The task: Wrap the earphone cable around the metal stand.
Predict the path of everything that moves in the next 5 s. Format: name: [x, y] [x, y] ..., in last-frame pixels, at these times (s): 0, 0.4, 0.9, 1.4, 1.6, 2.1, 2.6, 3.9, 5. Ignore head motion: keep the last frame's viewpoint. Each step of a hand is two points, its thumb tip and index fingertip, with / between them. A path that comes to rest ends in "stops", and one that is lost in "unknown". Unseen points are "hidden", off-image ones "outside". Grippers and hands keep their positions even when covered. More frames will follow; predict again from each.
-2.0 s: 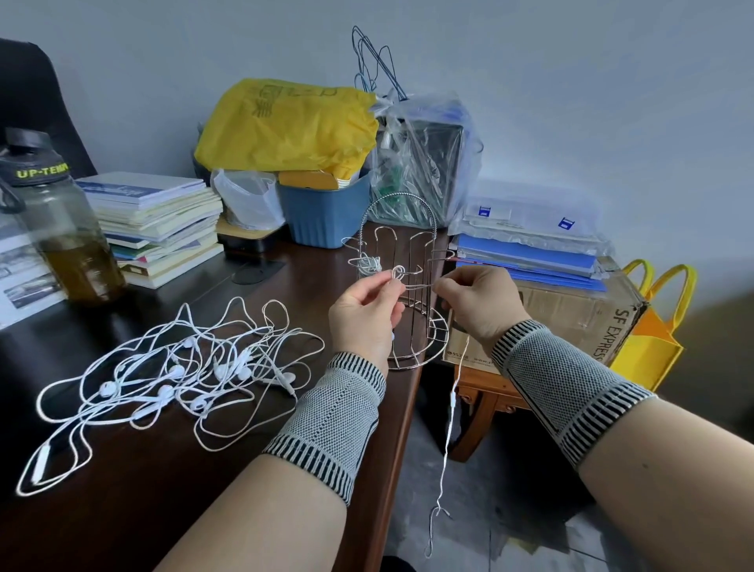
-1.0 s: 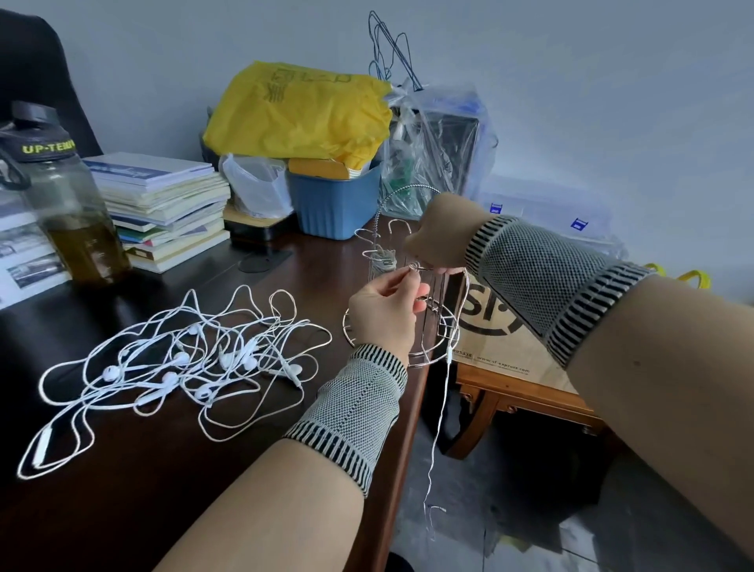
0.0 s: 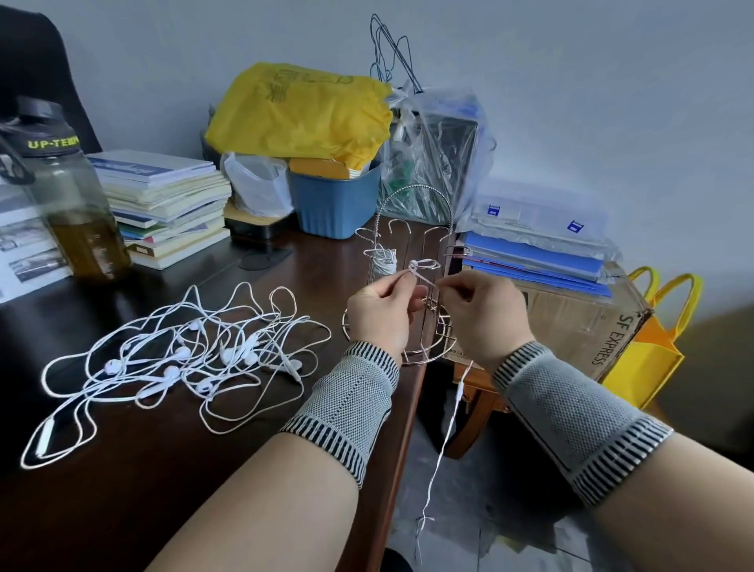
white earphone cable: [422, 270] [426, 271] [424, 268] [436, 383] [424, 269] [433, 271] [431, 271] [432, 273] [438, 278]
left hand: [410, 278]/[416, 272] [415, 274]/[417, 273] [417, 270]/[419, 277] [412, 289]/[420, 287] [410, 285]/[417, 281] [423, 275]/[423, 281] [421, 274]/[418, 280] [426, 280]/[425, 281] [432, 276]/[427, 290]
right hand: [446, 283]/[434, 286] [468, 283]/[475, 301] [413, 234]/[430, 247] [412, 273]/[416, 279] [441, 285]/[435, 290] [477, 306]/[488, 323] [451, 241]/[449, 249] [464, 286]/[475, 304] [429, 253]/[441, 260]

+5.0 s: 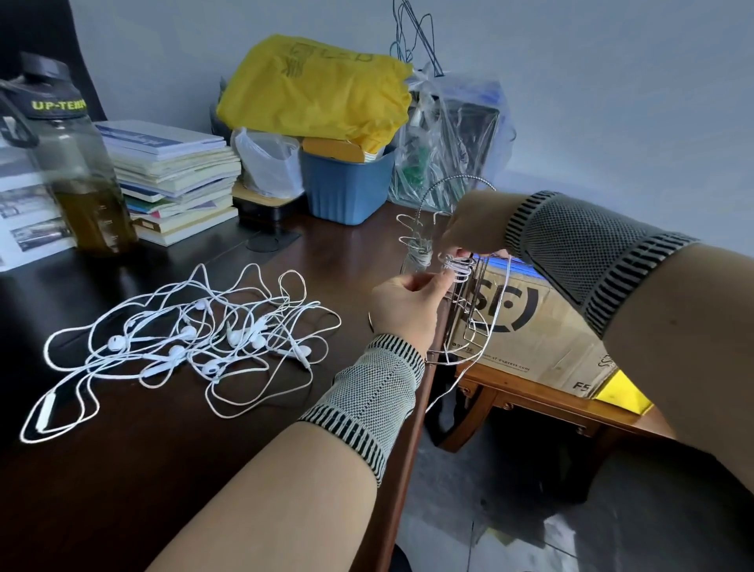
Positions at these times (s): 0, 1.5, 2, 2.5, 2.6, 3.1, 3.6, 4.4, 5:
white earphone cable: [457, 269] [468, 270] [461, 269] [436, 263] [434, 267] [435, 260] [436, 260] [446, 262] [436, 260]
metal wire stand: [445, 269] [464, 273] [456, 271] [422, 262] stops
left hand: [451, 267]/[445, 281] [455, 272]/[455, 278] [454, 274]/[443, 274] [424, 265]/[423, 272] [426, 267]/[426, 274] [424, 269]/[419, 268] [411, 279]/[414, 285] [447, 240]/[445, 268] [412, 228]/[403, 264]
right hand: [449, 242]/[461, 251] [488, 288]/[477, 286] [505, 246]/[517, 269] [412, 226]/[429, 225] [411, 227]/[422, 229] [462, 281]/[453, 285] [477, 300]/[453, 278] [449, 273]/[449, 276] [450, 254]/[443, 277]

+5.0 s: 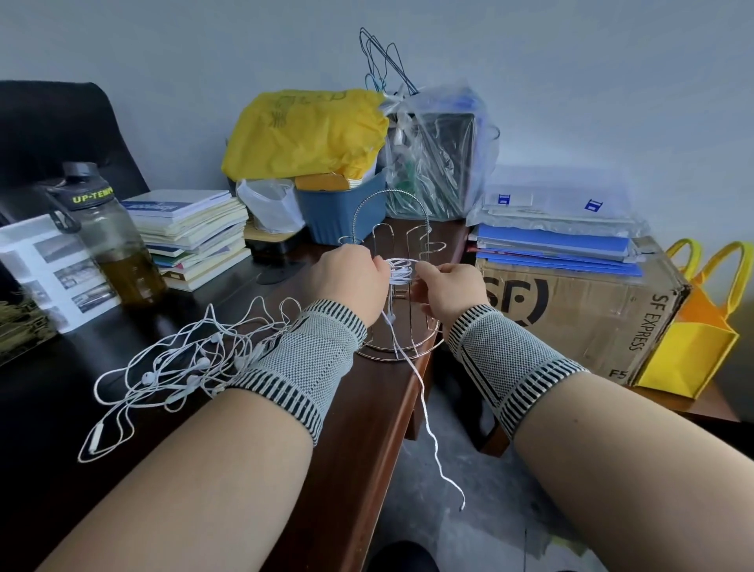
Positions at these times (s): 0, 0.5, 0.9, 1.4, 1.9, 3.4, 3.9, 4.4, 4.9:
white earphone cable: [399, 271] [393, 275] [391, 274] [396, 275] [394, 280] [394, 279] [389, 281] [381, 280] [378, 281]
left hand: [372, 246]/[364, 280] [357, 273]/[375, 282] [386, 292]/[396, 314] [396, 298]/[384, 318] [368, 279]/[374, 292] [362, 284]/[369, 310] [352, 281]/[368, 299] [345, 272]/[355, 297] [334, 297]/[349, 295]
right hand: [416, 263]/[412, 285] [409, 263]/[409, 289] [411, 278]/[410, 283] [392, 305]/[383, 292] [403, 276]/[401, 291] [404, 284]/[412, 285] [403, 282]/[409, 286] [389, 294]/[394, 287] [394, 282]/[389, 284]

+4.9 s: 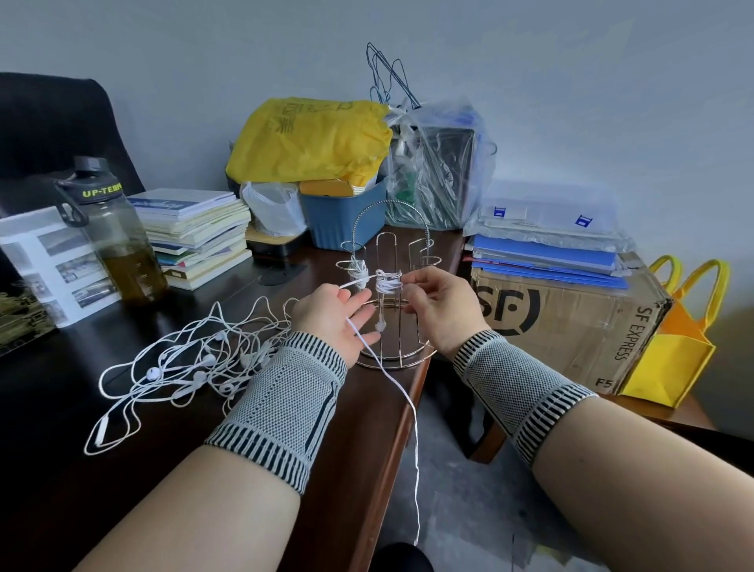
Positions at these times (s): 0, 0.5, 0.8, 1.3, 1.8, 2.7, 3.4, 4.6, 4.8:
left hand: [344, 298]/[359, 296] [380, 317]/[379, 343] [378, 316]/[381, 329] [378, 259]/[386, 288] [374, 286]/[395, 300] [365, 319]/[359, 330] [372, 267]/[379, 304] [387, 303]/[386, 325] [391, 312]/[388, 320]
right hand: [403, 285]/[399, 286] [397, 311]/[377, 297] [389, 304]/[392, 304] [414, 265]/[409, 283] [408, 276]/[412, 284] [394, 300]/[394, 300] [407, 265]/[405, 286] [407, 299]/[397, 294] [401, 308]/[383, 290]

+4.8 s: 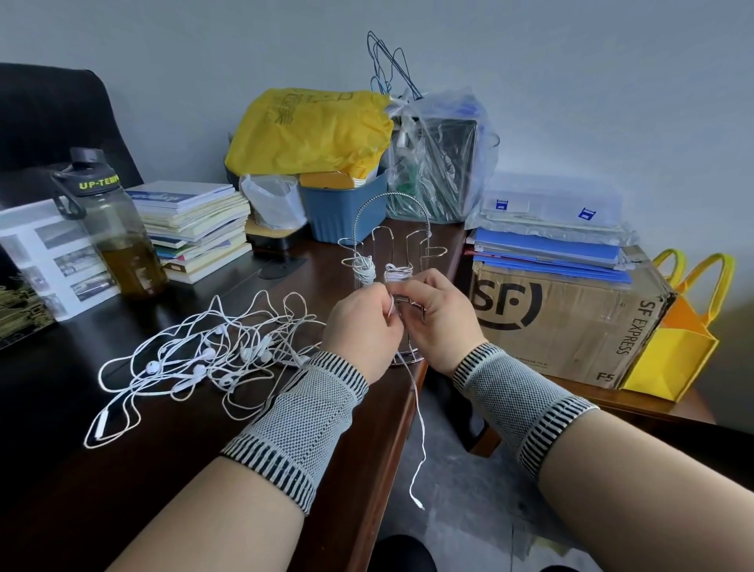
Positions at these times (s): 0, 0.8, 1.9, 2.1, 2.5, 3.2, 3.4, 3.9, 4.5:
white earphone cable: [397, 275] [398, 277] [400, 280] [399, 280] [402, 281] [404, 273] [404, 276] [413, 276] [405, 280]
left hand: [392, 306]/[389, 313] [381, 282]/[391, 290] [409, 296]/[414, 322] [390, 254]/[394, 272] [370, 260]/[379, 295] [394, 304]/[400, 331] [402, 301]/[400, 331] [400, 258]/[404, 276] [378, 274]/[399, 292]
right hand: [403, 302]/[384, 283] [395, 300]/[388, 294] [413, 285]/[410, 289] [413, 280]/[410, 291] [419, 274]/[414, 287] [408, 306]/[388, 286] [398, 308]/[387, 292] [413, 277]/[409, 288] [419, 262]/[415, 278]

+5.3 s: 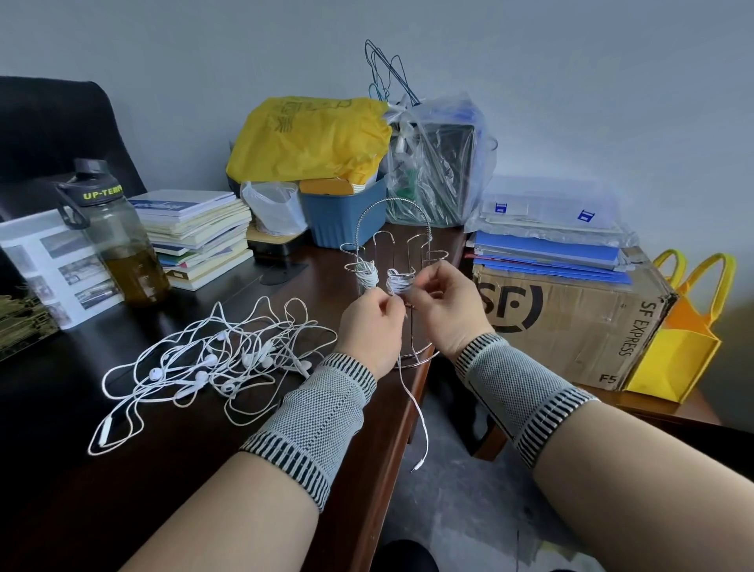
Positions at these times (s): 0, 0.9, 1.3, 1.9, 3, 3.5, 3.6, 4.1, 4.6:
left hand: [395, 297]/[397, 318] [381, 289]/[379, 311] [404, 271]/[388, 297] [377, 266]/[372, 299] [376, 299]/[388, 301] [401, 293]/[411, 290] [400, 292]/[408, 286] [400, 292]/[401, 279] [396, 293]/[397, 281]
right hand: [409, 291]/[413, 287] [411, 291]/[408, 298] [421, 278]/[417, 289] [420, 274]/[418, 289] [402, 295]/[405, 308] [414, 296]/[417, 298] [415, 294]/[417, 292] [410, 285]/[410, 288] [412, 282]/[411, 285]

